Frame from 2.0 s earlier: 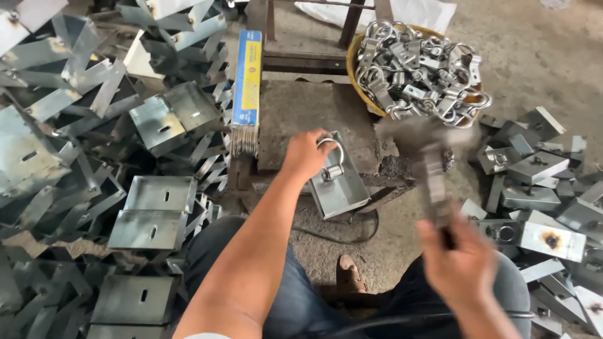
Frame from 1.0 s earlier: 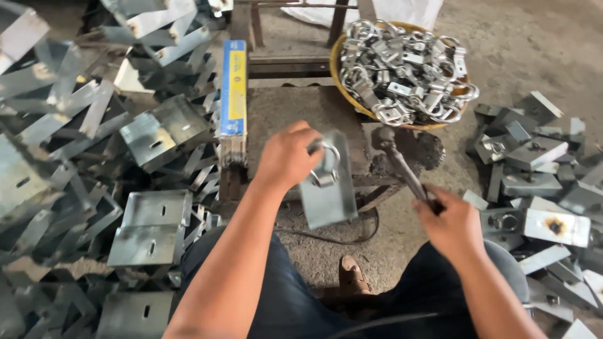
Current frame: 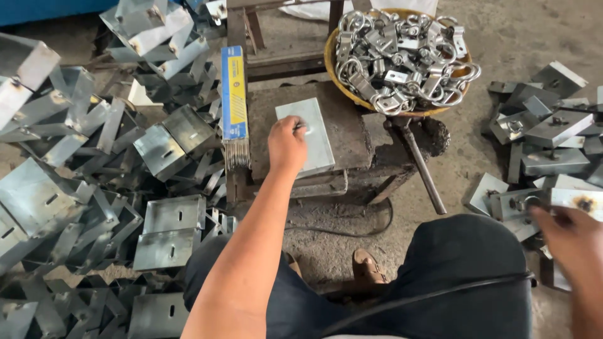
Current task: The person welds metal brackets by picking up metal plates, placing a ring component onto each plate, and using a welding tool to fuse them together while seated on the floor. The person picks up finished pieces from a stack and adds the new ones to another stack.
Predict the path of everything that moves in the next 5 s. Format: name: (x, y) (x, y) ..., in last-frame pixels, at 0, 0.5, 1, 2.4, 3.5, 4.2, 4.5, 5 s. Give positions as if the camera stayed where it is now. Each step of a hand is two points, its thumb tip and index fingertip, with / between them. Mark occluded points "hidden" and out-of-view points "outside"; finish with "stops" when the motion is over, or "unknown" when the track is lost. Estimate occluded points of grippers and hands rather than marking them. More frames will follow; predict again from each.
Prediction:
black welding electrode holder with cable: (558, 218) (540, 269) (534, 153) (363, 159) (361, 157) (376, 153) (382, 150) (398, 150)
left hand: (303, 129)/(301, 125) (308, 119)/(308, 114) (305, 125)/(306, 121) (300, 124)/(301, 120) (294, 121)/(295, 117) (295, 126)/(298, 118) (288, 118)/(283, 113) (343, 168)/(291, 146)
right hand: (537, 215)/(551, 207) (529, 261)/(513, 260) (558, 136)/(553, 136) (344, 178)/(368, 153) (342, 180)/(364, 153) (355, 168)/(380, 147) (362, 167)/(382, 146) (380, 156)/(397, 143)

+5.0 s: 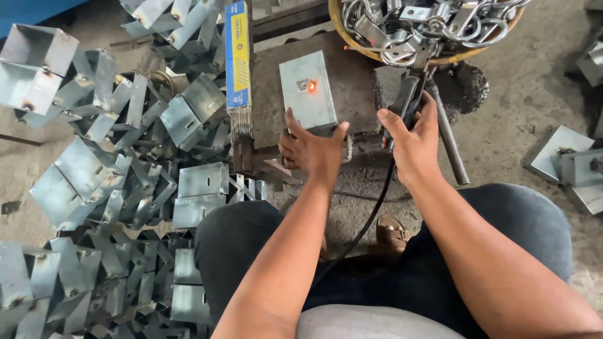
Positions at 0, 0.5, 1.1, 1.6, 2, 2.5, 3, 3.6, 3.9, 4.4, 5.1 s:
black welding electrode holder with cable: (407, 102) (422, 107) (408, 108) (383, 126) (372, 126) (373, 123) (374, 125) (341, 135) (315, 172) (313, 161) (311, 159)
galvanized steel tray with ring: (309, 91) (288, 99) (315, 113) (313, 105) stops
left hand: (346, 129)/(285, 110) (274, 134)/(317, 126) (288, 158)/(278, 104) (287, 158)/(254, 119) (329, 201)/(323, 178) (332, 202)/(328, 184) (334, 201)/(332, 181) (340, 223)/(342, 201) (339, 222)/(343, 201) (346, 225)/(347, 201) (344, 225)/(347, 204)
right hand: (382, 113)/(407, 92) (410, 106)/(425, 101) (389, 116)/(408, 95) (360, 142)/(389, 105) (352, 142)/(377, 101) (356, 144)/(377, 108) (356, 143)/(378, 113) (344, 151)/(350, 115) (319, 176)/(312, 152) (319, 170)/(312, 145) (318, 168)/(311, 143)

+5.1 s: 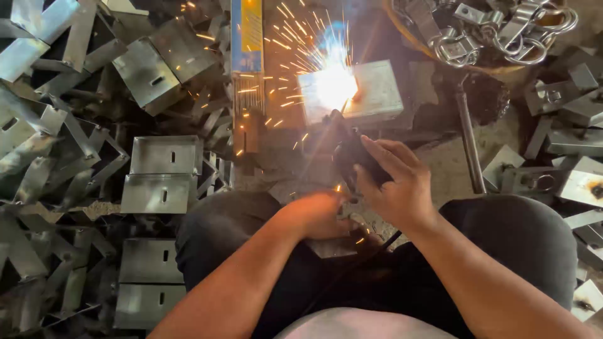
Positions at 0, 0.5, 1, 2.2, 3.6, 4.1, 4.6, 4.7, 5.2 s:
black welding electrode holder with cable: (352, 154) (353, 154) outside (577, 264) stops
galvanized steel tray with ring: (350, 92) (350, 92) (350, 92) outside hidden hidden hidden hidden (555, 102)
galvanized steel tray: hidden hidden hidden hidden outside outside outside outside (367, 140)
left hand: (354, 230)/(351, 206) (353, 228)/(357, 197) (324, 126)/(299, 69) outside outside outside outside outside (385, 103)/(368, 105)
right hand: (360, 166)/(365, 137) (359, 164)/(363, 135) outside (520, 290)/(511, 289) unknown

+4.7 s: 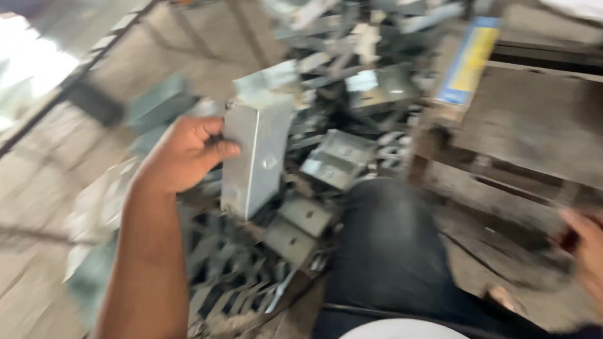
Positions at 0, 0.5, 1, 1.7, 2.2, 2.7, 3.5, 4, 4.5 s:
galvanized steel tray: (256, 153) (483, 170) (531, 177) (592, 133) (600, 182) (600, 182) (600, 182) (509, 159) (507, 164)
steel ring with clamp bracket: hidden hidden hidden hidden outside (594, 209) (557, 190) (501, 149) (508, 154)
left hand: (237, 150)/(246, 140) (513, 154)/(495, 153) (570, 140)/(538, 128) outside outside (567, 209)/(548, 206) (553, 168)/(546, 174) (507, 131)/(507, 128) (515, 135)/(516, 131)
right hand: (553, 216)/(550, 223) (512, 186)/(511, 194) (504, 207)/(511, 214) (546, 197)/(533, 188) (589, 197)/(557, 196) (567, 211)/(601, 202) (570, 198)/outside outside outside

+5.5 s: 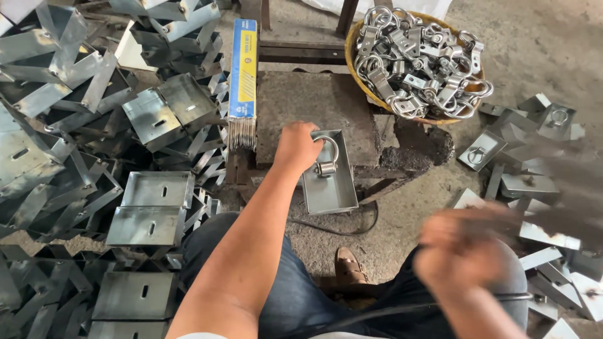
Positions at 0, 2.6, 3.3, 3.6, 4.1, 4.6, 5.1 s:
metal-handled hammer: (523, 218) (426, 180) stops
black welding electrode holder with cable: hidden hidden (363, 162) (362, 161) (361, 161) (360, 160) (405, 158)
galvanized steel tray: (329, 174) (318, 132) (316, 128) (313, 127) (312, 128) (312, 130) (337, 130)
steel ring with clamp bracket: (325, 156) (314, 125) (312, 122) (310, 122) (317, 123) (326, 124) (338, 125)
left hand: (323, 139)/(318, 128) (303, 122)/(306, 119) (303, 121)/(304, 118) (303, 121)/(303, 117) (298, 116)/(296, 111) (299, 118)/(291, 115) (312, 151)/(294, 130)

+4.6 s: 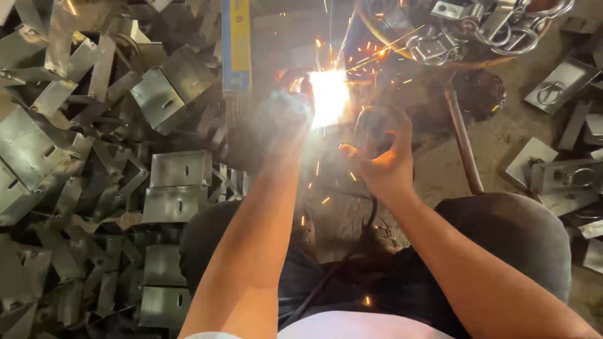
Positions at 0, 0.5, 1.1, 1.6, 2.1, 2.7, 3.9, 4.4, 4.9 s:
black welding electrode holder with cable: (375, 124) (435, 112) (446, 114) (442, 113) (426, 118) (404, 131) (406, 119) (365, 149) (346, 156)
galvanized steel tray: (325, 89) (333, 93) (330, 76) (342, 85) (345, 106) (337, 94) stops
steel ring with clamp bracket: (328, 84) (333, 87) (345, 107) (340, 105) (340, 104) (340, 92) stops
left hand: (307, 79)/(299, 75) (304, 125)/(278, 104) (327, 107)/(290, 97) (288, 129)/(331, 113) (302, 146)/(296, 81) (337, 205)/(331, 179) (341, 212)/(338, 188) (341, 225)/(339, 197) (342, 230)/(344, 201)
right hand: (347, 150)/(386, 107) (398, 126)/(453, 93) (417, 119)/(460, 96) (420, 119)/(458, 98) (401, 131)/(438, 100) (384, 141)/(415, 107) (383, 137)/(408, 103) (370, 155)/(379, 122) (349, 164)/(346, 135)

